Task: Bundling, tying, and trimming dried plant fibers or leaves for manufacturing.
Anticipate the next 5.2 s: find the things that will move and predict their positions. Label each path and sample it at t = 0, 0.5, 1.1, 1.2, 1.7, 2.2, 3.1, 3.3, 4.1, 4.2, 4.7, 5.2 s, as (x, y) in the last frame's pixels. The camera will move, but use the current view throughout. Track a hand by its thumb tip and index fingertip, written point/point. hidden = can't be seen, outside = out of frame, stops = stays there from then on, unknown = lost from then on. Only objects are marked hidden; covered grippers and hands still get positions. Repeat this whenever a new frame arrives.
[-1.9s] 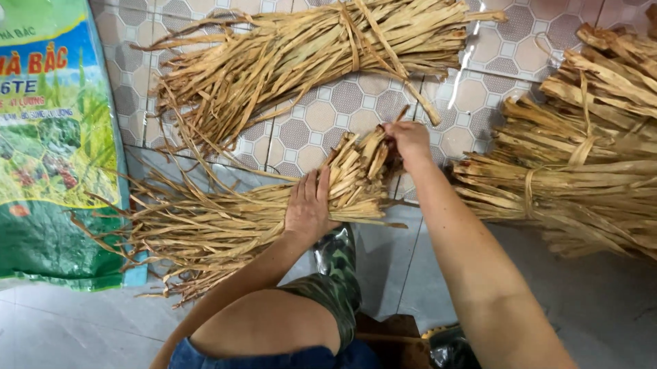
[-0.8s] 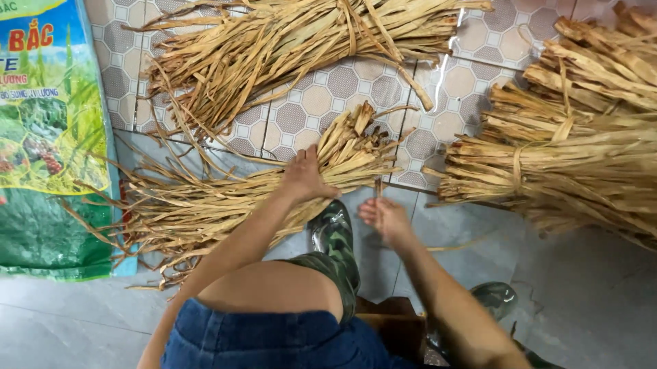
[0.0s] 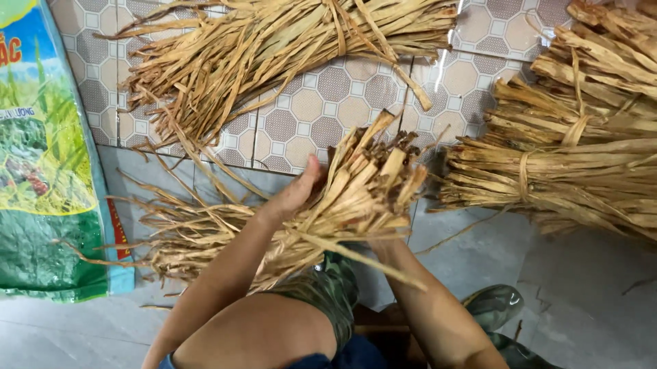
long bundle of dried stalks: (287, 225) (294, 226) (283, 211) (283, 211) (274, 204) (273, 203) (269, 196) (270, 194) (261, 194) stops
dried tying strand: (421, 252) (313, 191) (308, 133) (325, 131) (336, 170) (341, 181) (346, 171) (344, 171) (343, 180) stops
left hand: (319, 159)/(344, 165) (334, 172)/(343, 172) (303, 118)/(297, 126) (314, 127)/(308, 138) (335, 161)/(331, 154) (343, 170)/(341, 160) (350, 189)/(338, 159) (347, 181)/(340, 168) (342, 174)/(336, 170) (339, 175)/(340, 170) (341, 174)/(340, 167) (339, 170)/(331, 170)
right hand: (360, 179)/(349, 175) (369, 202)/(360, 197) (374, 257)/(376, 251) (368, 261)/(370, 232) (316, 192)/(318, 188) (330, 152)/(331, 145) (348, 167)/(347, 167) (345, 169)/(344, 165) (354, 170)/(364, 173) (347, 171)/(352, 181) (354, 179)/(363, 176) (337, 154)/(347, 152)

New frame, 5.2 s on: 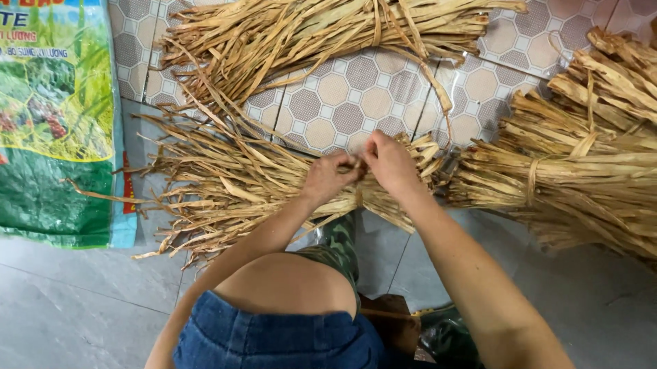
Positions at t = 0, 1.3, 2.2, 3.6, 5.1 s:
long bundle of dried stalks: (282, 188) (287, 181) (308, 169) outside (645, 151)
dried tying strand: (359, 182) (361, 186) (363, 153) hidden (540, 104)
left hand: (361, 172)/(352, 172) (359, 182)/(351, 178) (370, 196)/(373, 141) (623, 151)/(603, 158) (385, 67)/outside
right hand: (362, 157)/(371, 156) (369, 177)/(369, 178) (562, 183)/(567, 174) outside outside

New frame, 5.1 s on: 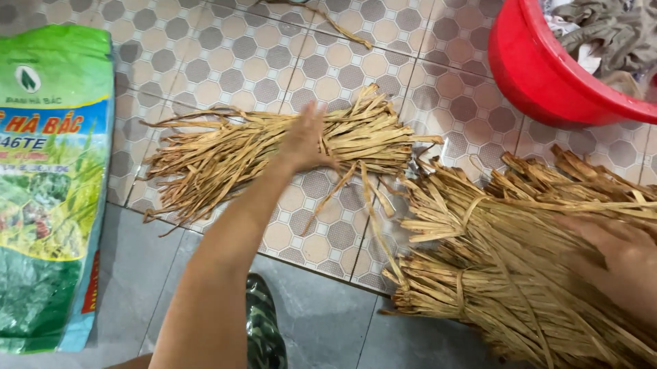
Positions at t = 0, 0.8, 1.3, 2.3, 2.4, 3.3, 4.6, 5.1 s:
long bundle of dried stalks: (549, 241) (439, 192) stops
shorter bundle of dried stalks: (287, 146) (295, 198) (274, 192) (232, 214) (233, 213) (238, 211) (246, 213) (254, 212)
dried tying strand: hidden (323, 181) (298, 180) (276, 200) (276, 200) (288, 213) (284, 208) (297, 247)
left hand: (338, 170)/(326, 107) (318, 218)/(305, 167) (282, 208)/(276, 174) (260, 210)/(261, 202) (265, 204)/(266, 198) (278, 218)/(283, 204) (267, 175)/(270, 172) (280, 204)/(270, 178)
right hand: (566, 258)/(563, 219) (360, 240)/(364, 228) (536, 226)/(538, 222) (315, 208)/(316, 210) (312, 208)/(314, 211) (298, 220)/(300, 218) (309, 254)/(306, 251) (361, 213)/(361, 225)

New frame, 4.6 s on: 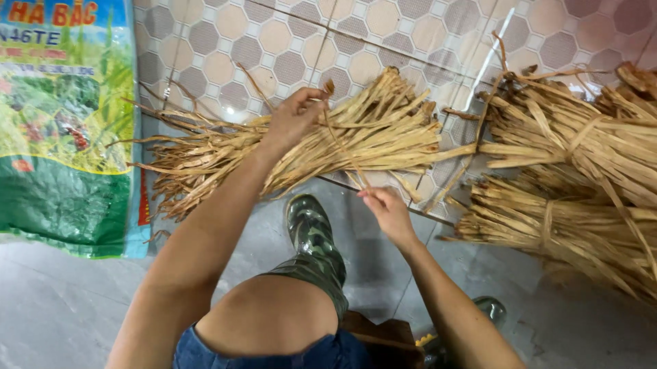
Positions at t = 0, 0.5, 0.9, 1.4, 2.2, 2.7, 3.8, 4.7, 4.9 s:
shorter bundle of dried stalks: (298, 149) (304, 146) (290, 150) (290, 150) (290, 150) (294, 163) (303, 163) (304, 164) (294, 163)
dried tying strand: (341, 144) (353, 190) (353, 190) (353, 190) (370, 184) (367, 138) (380, 207) stops
flat pale dried strand: (450, 154) (449, 156) (437, 189) (344, 149) hidden hidden hidden hidden hidden
left hand: (323, 101)/(325, 97) (336, 138)/(321, 103) (390, 214)/(399, 180) (286, 165)/(282, 148) (336, 94)/(324, 98) (366, 125)/(370, 124) (356, 139)/(352, 128) (374, 220)/(404, 183) (380, 185)/(388, 143)
right hand: (365, 196)/(361, 192) (430, 152)/(427, 165) (451, 176)/(446, 177) (399, 149)/(389, 148) (394, 202)/(394, 198) (367, 160)/(364, 152) (441, 182)/(440, 172) (422, 161)/(441, 142) (484, 175)/(476, 165)

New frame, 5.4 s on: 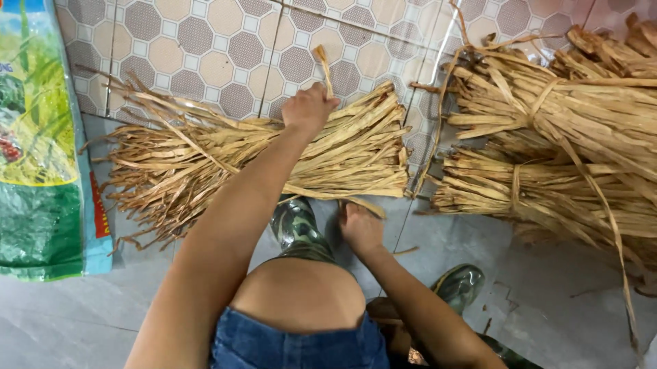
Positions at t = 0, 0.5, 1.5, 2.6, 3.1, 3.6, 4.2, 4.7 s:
dried tying strand: (341, 203) (356, 193) (348, 153) (347, 148) (348, 160) (332, 107) stops
thin brownish dried strand: (439, 121) (439, 121) (439, 121) (443, 109) (549, 68) (315, 151) hidden hidden
left hand: (339, 101)/(320, 100) (349, 111)/(345, 106) (349, 135)/(350, 128) (345, 148)/(339, 148) (356, 150)/(340, 135) (364, 221)/(372, 205) (301, 95)/(309, 79) outside
right hand: (340, 215)/(351, 210) (362, 201)/(352, 191) (340, 148)/(338, 131) (436, 134)/(444, 122) (551, 60)/(538, 59) (331, 156)/(327, 149) (415, 112)/(412, 103) (404, 111)/(404, 105)

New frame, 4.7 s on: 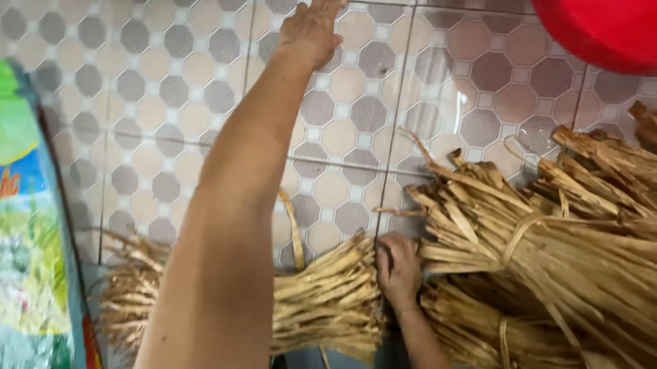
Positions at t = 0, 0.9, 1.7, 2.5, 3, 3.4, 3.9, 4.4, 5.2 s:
shorter bundle of dried stalks: (277, 307) (277, 307) (277, 307) (223, 316) (210, 323) (218, 311) (224, 309) (218, 312) (224, 303)
dried tying strand: (297, 246) (297, 246) (280, 242) (313, 326) (299, 317) (311, 316) (305, 311) (298, 319) (305, 319)
left hand: (339, 40)/(340, 3) outside (277, 274)/(259, 261) (288, 344)/(294, 321) (288, 325)/(288, 321) (298, 341)/(292, 321) (294, 331)/(290, 318) (291, 327)/(289, 318) (290, 330)/(294, 323)
right hand: (382, 246)/(381, 238) (383, 254)/(383, 238) (315, 363)/(324, 352) (292, 325)/(294, 315) (286, 351)/(304, 293) (297, 324)/(304, 312) (291, 334)/(300, 329) (291, 323)/(277, 305) (323, 334)/(340, 338)

